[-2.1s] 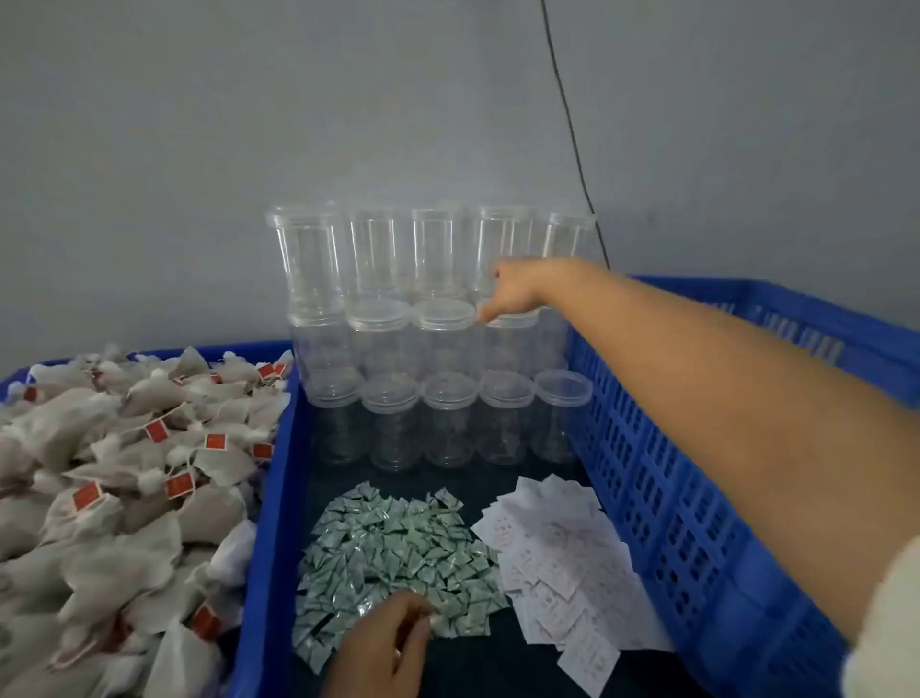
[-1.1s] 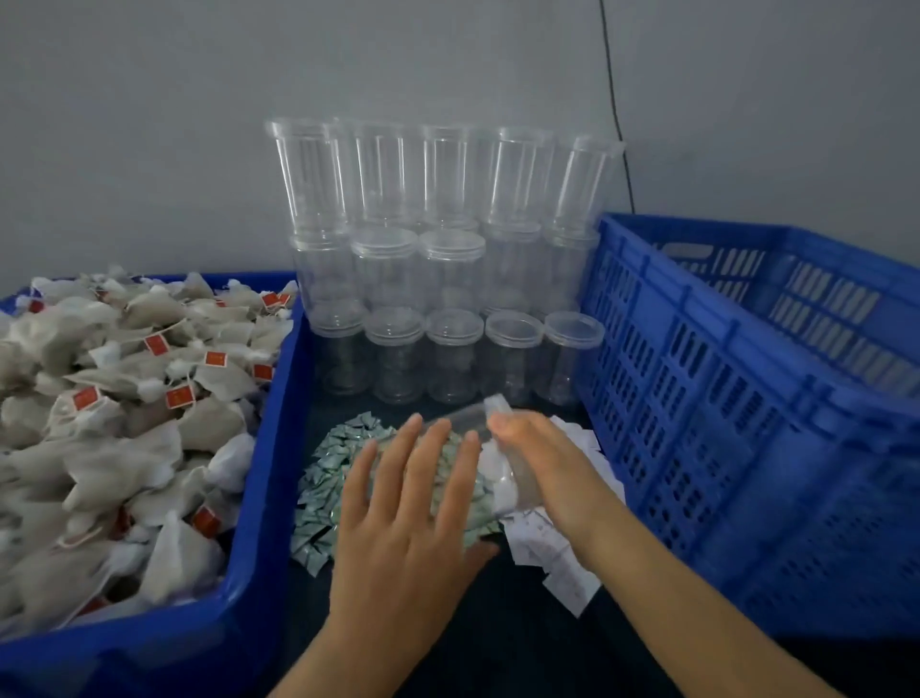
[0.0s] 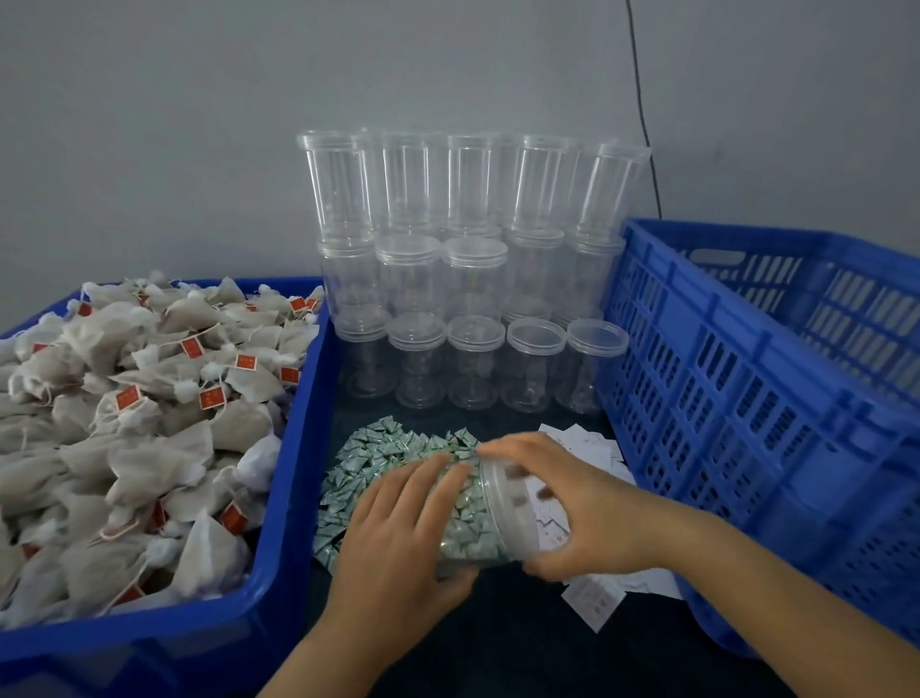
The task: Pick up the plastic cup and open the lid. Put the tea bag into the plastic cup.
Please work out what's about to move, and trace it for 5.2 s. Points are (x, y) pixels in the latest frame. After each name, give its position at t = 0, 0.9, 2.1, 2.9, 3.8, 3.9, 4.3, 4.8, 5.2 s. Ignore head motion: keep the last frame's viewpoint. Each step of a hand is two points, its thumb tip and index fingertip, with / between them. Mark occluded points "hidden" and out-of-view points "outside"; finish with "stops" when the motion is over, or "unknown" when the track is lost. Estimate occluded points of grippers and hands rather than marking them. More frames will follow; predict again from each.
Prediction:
clear plastic cup: (453, 515) (463, 522) (424, 459) (225, 407) (242, 407) (241, 408) (246, 420) (257, 411) (256, 410)
clear round lid: (510, 508) (542, 493) (500, 417) hidden (458, 412) stops
white tea bag with red tag: hidden hidden hidden hidden (235, 254) (210, 268) (243, 392) (269, 443) (268, 447)
left hand: (473, 578)/(461, 469) (493, 590)/(463, 456) (472, 497)/(388, 410) (279, 436)/(164, 353) (300, 435)/(191, 366) (300, 434)/(193, 367) (302, 432)/(197, 369) (310, 443)/(209, 359) (316, 441)/(222, 356)
right hand: (512, 565)/(471, 442) (546, 550)/(499, 442) (481, 434)/(526, 400) (255, 363)/(253, 361) (233, 234)/(237, 222) (209, 251)/(214, 236) (205, 378)/(208, 375) (242, 424)/(246, 431) (241, 405)/(249, 421)

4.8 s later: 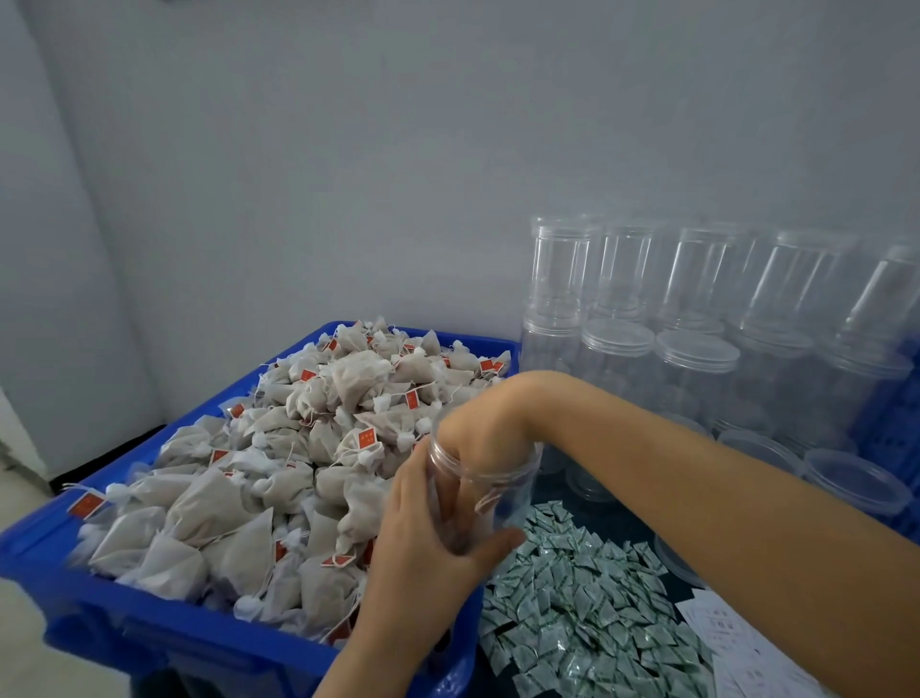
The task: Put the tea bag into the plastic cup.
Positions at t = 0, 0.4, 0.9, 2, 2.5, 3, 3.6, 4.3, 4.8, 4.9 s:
clear plastic cup: (482, 492) (485, 493) (456, 472) (464, 474) (464, 476) (466, 485) (477, 485) (463, 477) stops
white tea bag with red tag: (477, 521) (478, 526) (451, 518) (457, 522) (457, 521) (461, 527) (471, 533) stops
white tea bag with red tag: hidden hidden hidden (473, 375) (463, 328) (462, 476) (470, 504) (450, 498) stops
left hand: (529, 544)/(447, 428) (538, 545)/(461, 431) (516, 523)/(420, 421) (525, 529)/(431, 428) (525, 527)/(432, 430) (527, 528)/(440, 432) (533, 545)/(437, 428) (516, 527)/(437, 433) (516, 529)/(443, 429) (516, 527)/(443, 427)
right hand: (459, 496)/(458, 501) (462, 477)/(464, 493) (448, 407)/(446, 389) (458, 383)/(465, 377) (457, 320)/(452, 318) (451, 443)/(459, 455) (453, 487)/(447, 484) (440, 352)/(431, 355) (415, 436)/(419, 425) (417, 427)/(419, 424)

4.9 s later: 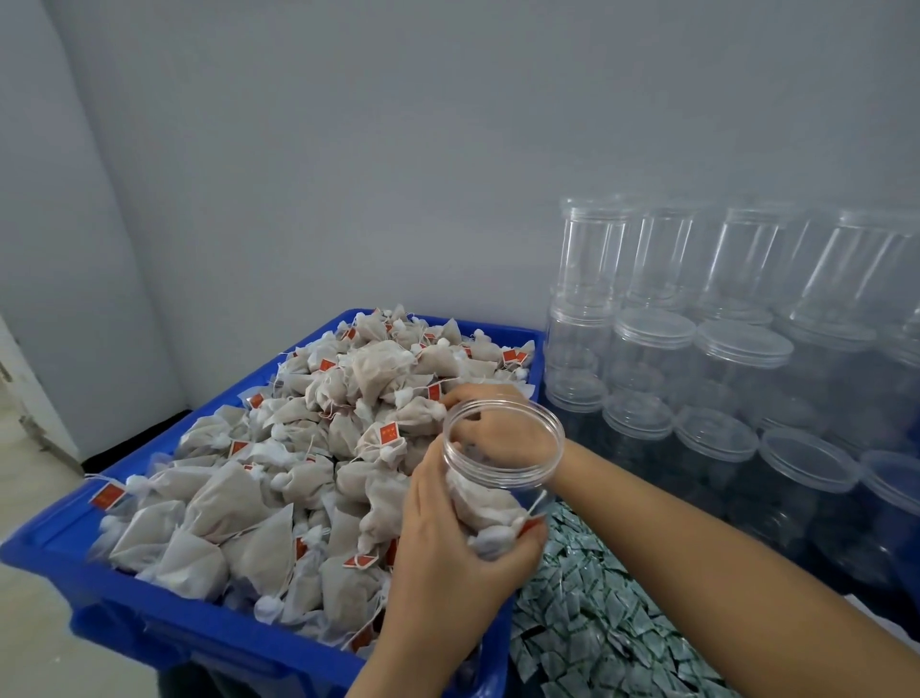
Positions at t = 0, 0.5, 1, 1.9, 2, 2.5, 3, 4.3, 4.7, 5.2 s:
clear plastic cup: (499, 479) (497, 476) (499, 478) (504, 486) (510, 487) (539, 487) (532, 503) (520, 485) stops
white tea bag with red tag: (423, 417) (420, 414) (478, 344) (496, 486) (498, 496) (525, 502) (513, 514) (497, 510) (498, 511) hidden
white tea bag with red tag: hidden hidden hidden hidden hidden hidden hidden (481, 374) (520, 341) (518, 463)
left hand: (553, 534)/(472, 424) (558, 535)/(470, 420) (556, 537)/(470, 428) (569, 549)/(462, 426) (574, 562)/(458, 417) (567, 579)/(501, 440) (587, 594)/(492, 433) (570, 561)/(481, 430) (574, 570)/(476, 429) (571, 573)/(485, 435)
right hand: (441, 420)/(443, 417) (435, 422)/(418, 401) (486, 312)/(493, 300) (496, 440)/(500, 448) (494, 462)/(509, 466) (519, 492)/(507, 476) (507, 462)/(499, 484) (472, 376)/(477, 360) (532, 328)/(515, 304) (511, 449)/(507, 437)

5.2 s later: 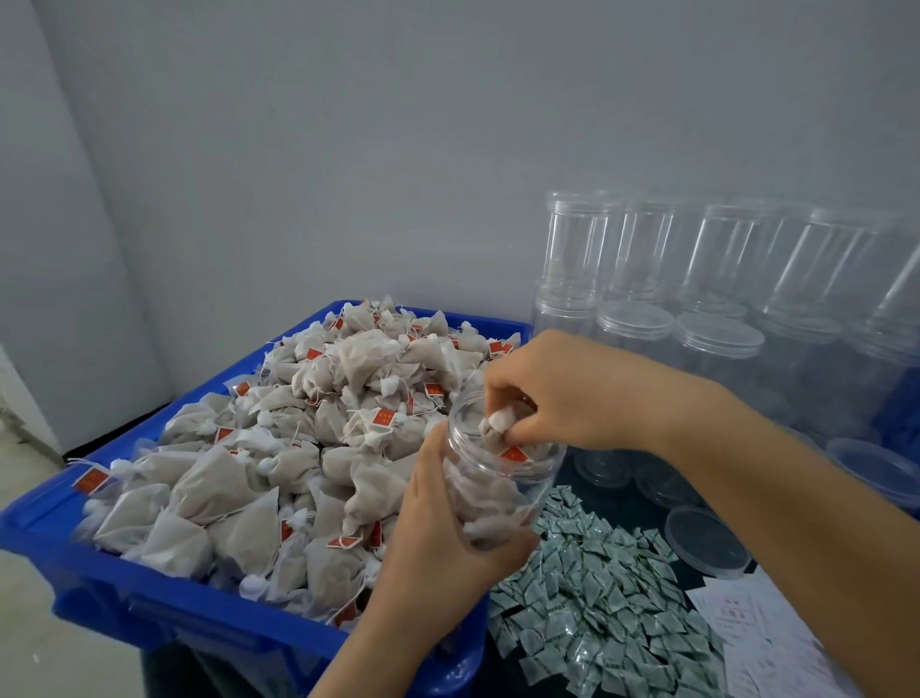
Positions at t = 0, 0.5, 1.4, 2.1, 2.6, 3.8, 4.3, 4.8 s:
clear plastic cup: (499, 468) (500, 475) (498, 464) (488, 461) (491, 463) (487, 477) (498, 477) (572, 521)
white tea bag with red tag: (499, 445) (495, 491) (494, 497) (485, 493) (490, 495) hidden hidden hidden
white tea bag with red tag: hidden hidden hidden (411, 385) (482, 341) (482, 465) (492, 471) (567, 530)
left hand: (547, 548)/(468, 419) (544, 547)/(467, 420) (547, 546)/(465, 411) (534, 530)/(461, 412) (543, 540)/(458, 410) (540, 539)/(467, 419) (545, 549)/(492, 432) (617, 638)/(556, 473)
right hand: (492, 432)/(488, 419) (494, 474)/(474, 472) (430, 357)/(423, 351) (399, 390)/(396, 368) (476, 326)/(480, 325) (453, 434)/(433, 440) (469, 437)/(442, 459) (571, 566)/(587, 572)

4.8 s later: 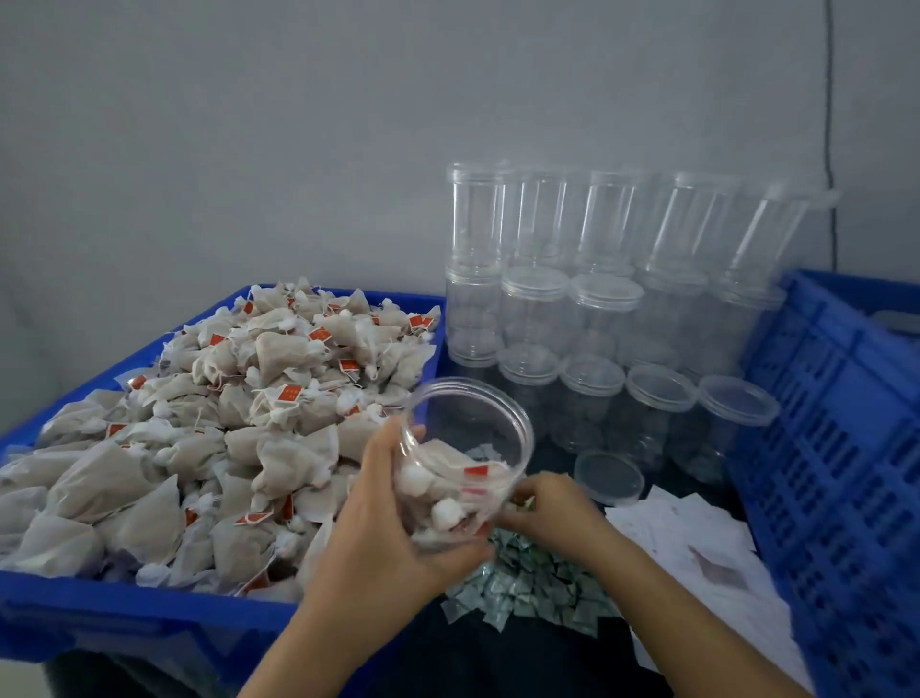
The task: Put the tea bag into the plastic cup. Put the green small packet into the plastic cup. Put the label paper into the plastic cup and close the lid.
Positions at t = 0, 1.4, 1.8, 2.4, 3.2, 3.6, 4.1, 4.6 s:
clear plastic cup: (457, 463) (546, 609) (569, 608) (582, 620) (594, 619) (608, 630) (611, 628) (674, 583)
white tea bag with red tag: (453, 472) (542, 613) (566, 608) (579, 621) (593, 636) hidden hidden hidden
white label paper: hidden hidden hidden (705, 557) (595, 599) (612, 616) (612, 611) (686, 560)
left hand: (501, 559)/(439, 421) outside/(526, 547) outside/(552, 560) outside/(561, 563) outside/(581, 561) outside/(578, 556) outside/(574, 550) (738, 696)/(620, 485)
right hand: (485, 514)/(501, 518) (531, 566)/(530, 570) (679, 508)/(665, 501) (707, 543)/(695, 552) (623, 605)/(604, 601) (661, 603)/(580, 602) outside/(551, 485) (670, 622)/(600, 457)

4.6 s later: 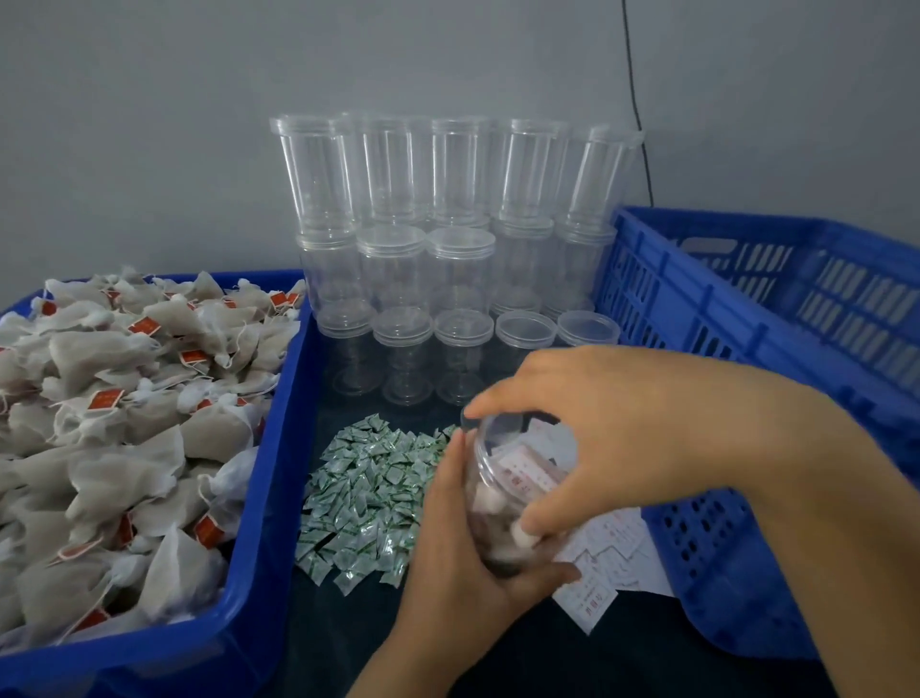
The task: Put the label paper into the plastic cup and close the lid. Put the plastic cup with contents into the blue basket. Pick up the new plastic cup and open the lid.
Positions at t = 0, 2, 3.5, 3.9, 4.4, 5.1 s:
clear plastic cup: (584, 341) (587, 355) (458, 476) (472, 502) (456, 472) (411, 444)
clear round lid: (588, 328) (596, 320) (486, 468) (489, 466) (527, 406) (493, 415)
left hand: (581, 575)/(471, 422) (602, 381)/(593, 357) (513, 504)/(446, 417) (508, 562)/(466, 437) (496, 533)/(443, 428) (464, 500)/(386, 405)
right hand: (506, 530)/(439, 398) (751, 357)/(723, 343) (436, 532)/(436, 385) (469, 493)/(445, 422) (505, 390)/(500, 366) (461, 432)/(517, 390)

